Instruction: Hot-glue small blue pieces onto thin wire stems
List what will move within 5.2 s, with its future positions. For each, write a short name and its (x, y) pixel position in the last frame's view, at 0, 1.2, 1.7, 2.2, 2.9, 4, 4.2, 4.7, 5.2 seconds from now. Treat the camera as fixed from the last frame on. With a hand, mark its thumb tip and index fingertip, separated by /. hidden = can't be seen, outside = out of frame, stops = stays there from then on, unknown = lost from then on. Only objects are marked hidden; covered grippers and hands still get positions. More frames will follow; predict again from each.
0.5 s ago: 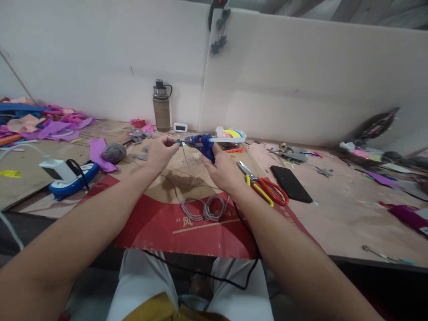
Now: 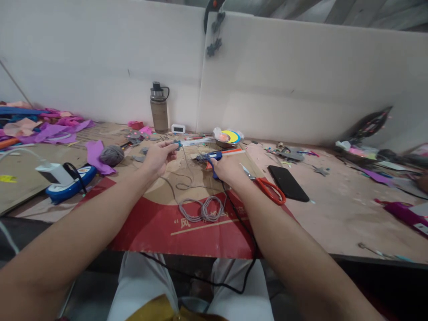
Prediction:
small blue star on thin grey wire: (178, 144) (188, 151) (193, 156) stops
left hand: (180, 145)/(176, 145) (191, 152)/(189, 154) (195, 157)/(193, 159) (195, 156)/(193, 156) (196, 160)/(194, 161) (195, 158)/(194, 159) (193, 157)/(191, 157) (192, 155)/(188, 156) (195, 156)/(193, 157)
right hand: (208, 158)/(214, 165) (197, 148)/(194, 151) (195, 149)/(194, 151) (195, 149)/(196, 152) (197, 151)/(197, 155) stops

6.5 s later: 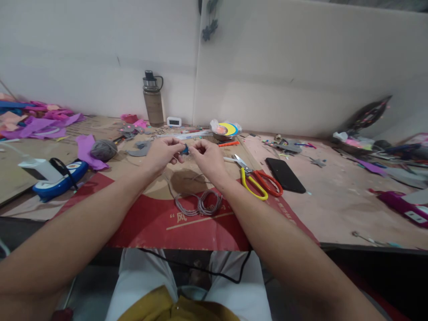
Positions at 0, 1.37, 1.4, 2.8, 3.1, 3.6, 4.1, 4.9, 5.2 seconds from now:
blue hot glue gun: hidden hidden hidden (210, 155) (209, 155) (209, 130) (202, 132) (198, 133) (197, 133)
small blue star on thin grey wire: (185, 151) (187, 148) (187, 148) (157, 127) (166, 132) (167, 137) stops
left hand: (187, 147)/(185, 147) (187, 144)/(184, 146) (187, 144)/(184, 146) (155, 123)/(153, 125) (165, 130)/(162, 133) (167, 133)/(164, 135) stops
right hand: (191, 147)/(192, 153) (192, 144)/(192, 147) (192, 144)/(192, 148) (205, 155)/(215, 161) (208, 163)/(210, 166) (207, 147)/(211, 139) (201, 152)/(201, 134) (198, 154)/(196, 140) (198, 154)/(195, 142)

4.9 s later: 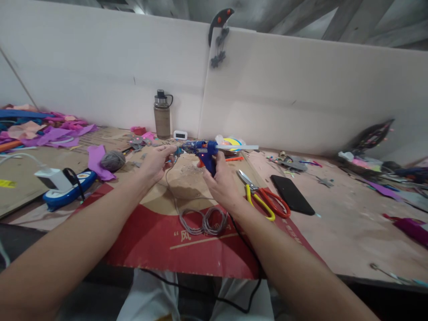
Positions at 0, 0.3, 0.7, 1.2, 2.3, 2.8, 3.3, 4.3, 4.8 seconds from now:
blue hot glue gun: (207, 150) (206, 151) (207, 151) (218, 156) (225, 171) (225, 171) (225, 171) (216, 173) (219, 143)
small blue star on thin grey wire: (178, 152) (178, 152) (178, 152) (177, 149) (188, 157) (192, 159) (189, 159) (174, 147) (172, 146)
left hand: (179, 148)/(175, 151) (179, 148)/(175, 150) (179, 148)/(175, 150) (177, 146)/(176, 149) (188, 153)/(188, 154) (193, 156)/(191, 157) (189, 156)/(187, 158) (173, 143)/(172, 144) (172, 143)/(169, 146)
right hand: (205, 169)/(204, 156) (205, 170)/(203, 158) (206, 170)/(203, 157) (213, 166)/(215, 165) (192, 153)/(194, 158) (195, 154)/(193, 158) (192, 158)/(192, 157) (216, 175)/(222, 178) (212, 162)/(212, 152)

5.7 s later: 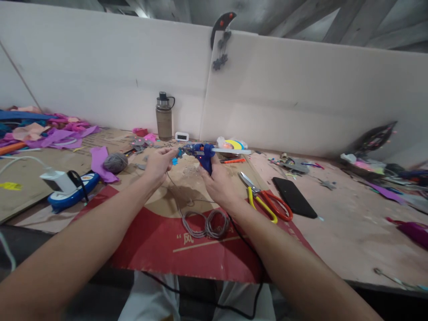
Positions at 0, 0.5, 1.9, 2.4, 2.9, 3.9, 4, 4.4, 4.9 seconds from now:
blue hot glue gun: (204, 153) (204, 153) (204, 154) (209, 154) (218, 171) (229, 175) stops
small blue star on thin grey wire: (179, 153) (180, 153) (180, 154) (176, 151) (182, 155) (191, 161) stops
left hand: (179, 149)/(177, 153) (180, 148)/(177, 154) (180, 149)/(177, 154) (177, 148)/(171, 153) (181, 151)/(181, 154) (191, 157)/(189, 160) stops
right hand: (200, 166)/(199, 155) (200, 166)/(199, 153) (200, 168)/(199, 156) (203, 166)/(204, 159) (218, 171)/(225, 172) (196, 158)/(196, 161) stops

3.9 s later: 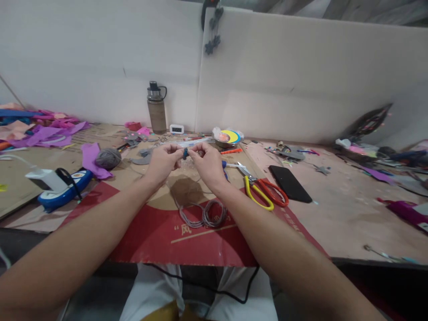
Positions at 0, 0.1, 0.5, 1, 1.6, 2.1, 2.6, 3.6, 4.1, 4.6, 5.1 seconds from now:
left hand: (186, 150)/(184, 152) (185, 149)/(184, 151) (186, 150)/(184, 151) (187, 151)/(186, 152) (187, 149)/(185, 151) (187, 149)/(186, 151) (187, 149)/(189, 151) (185, 154)/(184, 152) (182, 145)/(183, 155) (182, 153)/(185, 151) (177, 148)/(172, 155)
right hand: (190, 150)/(191, 153) (190, 151)/(190, 154) (190, 150)/(191, 154) (190, 151)/(192, 153) (188, 153)/(189, 152) (191, 148)/(191, 153) (195, 150)/(196, 157) (199, 150)/(204, 156) stops

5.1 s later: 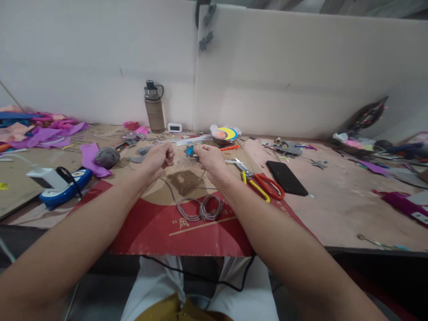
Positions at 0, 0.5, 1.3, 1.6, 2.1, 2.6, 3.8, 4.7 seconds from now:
blue hot glue gun: hidden hidden (221, 162) (221, 162) (221, 162) (221, 162) (216, 147) (200, 141)
small blue star on thin grey wire: (190, 152) (189, 152) (184, 155) (185, 155) (187, 151) (181, 149) (176, 143) (174, 142)
left hand: (174, 146)/(169, 152) (180, 145)/(184, 148) (186, 152)/(183, 153) (187, 153)/(184, 155) (190, 150)/(187, 150) (182, 147)/(180, 149) (177, 143)/(175, 142) (174, 142)/(174, 143)
right hand: (195, 150)/(201, 155) (193, 149)/(195, 155) (187, 151)/(187, 155) (188, 151)/(187, 155) (190, 149)/(188, 152) (186, 151)/(186, 149) (214, 159)/(213, 156) (196, 156)/(196, 148)

